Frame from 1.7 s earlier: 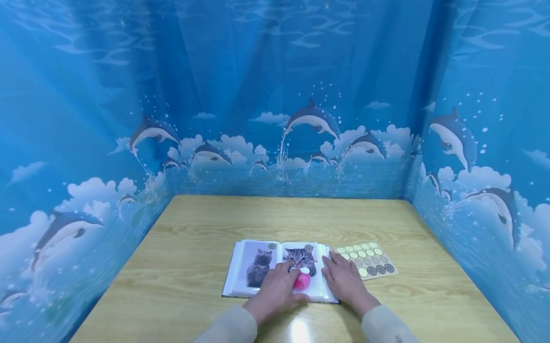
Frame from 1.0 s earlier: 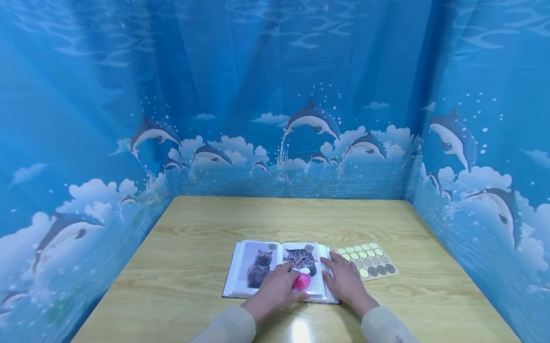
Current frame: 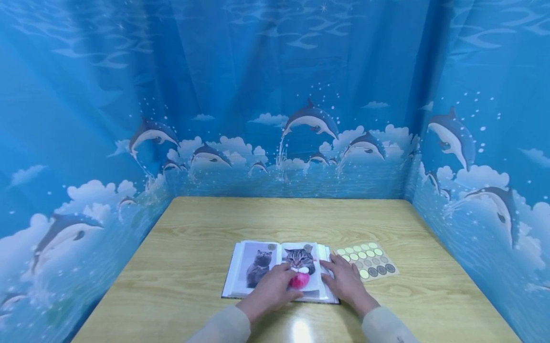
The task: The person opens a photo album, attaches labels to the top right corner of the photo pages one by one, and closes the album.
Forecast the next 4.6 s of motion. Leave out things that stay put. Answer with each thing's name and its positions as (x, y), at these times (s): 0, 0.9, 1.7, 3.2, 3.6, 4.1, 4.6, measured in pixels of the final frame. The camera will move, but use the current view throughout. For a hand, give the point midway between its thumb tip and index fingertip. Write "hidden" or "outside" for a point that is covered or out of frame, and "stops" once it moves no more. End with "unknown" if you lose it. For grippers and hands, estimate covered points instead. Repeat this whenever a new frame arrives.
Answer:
left hand: (300, 287) (290, 283) (266, 269) (235, 289) (230, 290) (236, 270) (269, 259)

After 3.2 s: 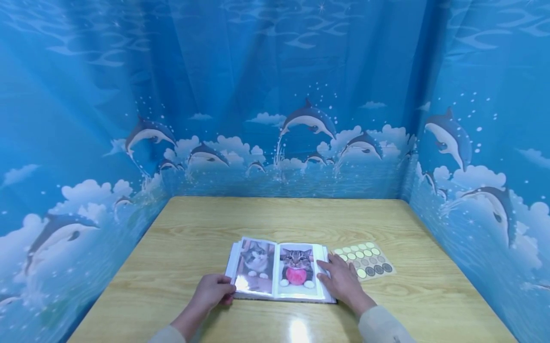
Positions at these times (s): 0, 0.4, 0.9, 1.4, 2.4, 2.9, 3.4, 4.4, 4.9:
sheet of round gold stickers: (363, 261) (363, 261) (363, 261) (363, 261) (360, 262) (360, 262) (361, 262) (354, 247) (345, 235)
left hand: (232, 289) (228, 291) (233, 270) (266, 259) (325, 259) (333, 265) (340, 273) (335, 251) (324, 236)

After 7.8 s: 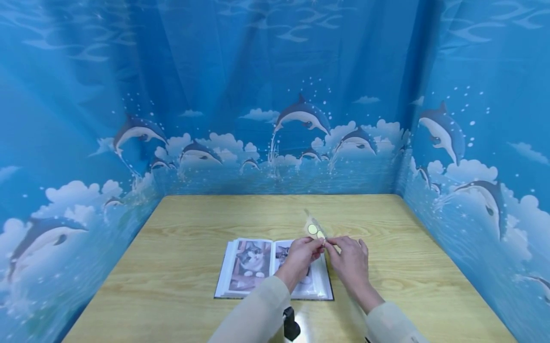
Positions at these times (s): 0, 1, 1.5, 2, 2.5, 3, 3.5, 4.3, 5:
sheet of round gold stickers: (318, 232) (320, 232) (323, 233) (325, 235) (335, 254) (345, 263) (354, 266) stops
round gold sticker: hidden hidden (329, 239) (340, 242) (350, 237) (346, 238) (338, 240) (322, 242) (306, 243)
left hand: (325, 241) (324, 242) (325, 241) (322, 241) (330, 252) (334, 264) (323, 255) (290, 259) (261, 266)
right hand: (326, 243) (328, 244) (331, 243) (341, 239) (353, 236) (351, 238) (343, 240) (325, 240) (308, 242)

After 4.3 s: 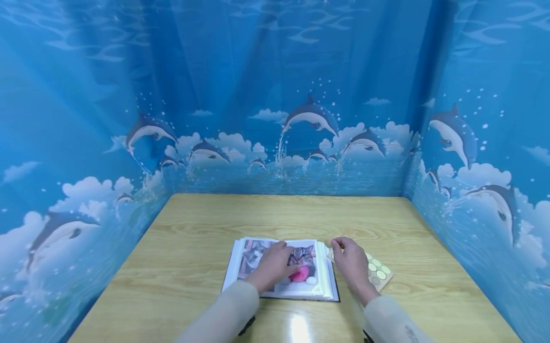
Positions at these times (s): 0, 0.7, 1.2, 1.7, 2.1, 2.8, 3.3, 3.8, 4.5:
round gold sticker: (328, 243) (312, 244) (297, 241) (285, 239) (278, 239) (274, 240) (272, 243) stops
left hand: (296, 259) (267, 266) (259, 271) stops
right hand: (332, 242) (315, 243) (300, 240) (288, 238) (281, 238) (276, 238) (274, 241) (271, 247) (267, 253)

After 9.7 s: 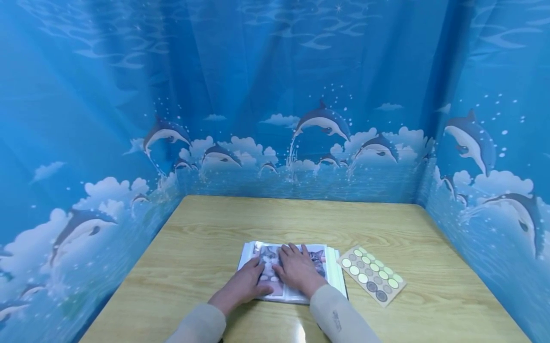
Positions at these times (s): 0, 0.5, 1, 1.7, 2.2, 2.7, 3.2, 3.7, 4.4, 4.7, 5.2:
left hand: (267, 277) (267, 278) (267, 277) (267, 277) (264, 272) (264, 265) (278, 263) (301, 267) (335, 274) (344, 276) (350, 280)
right hand: (274, 258) (273, 260) (275, 260) (278, 258) (290, 255) (311, 252) (340, 250) (367, 254) (391, 261) stops

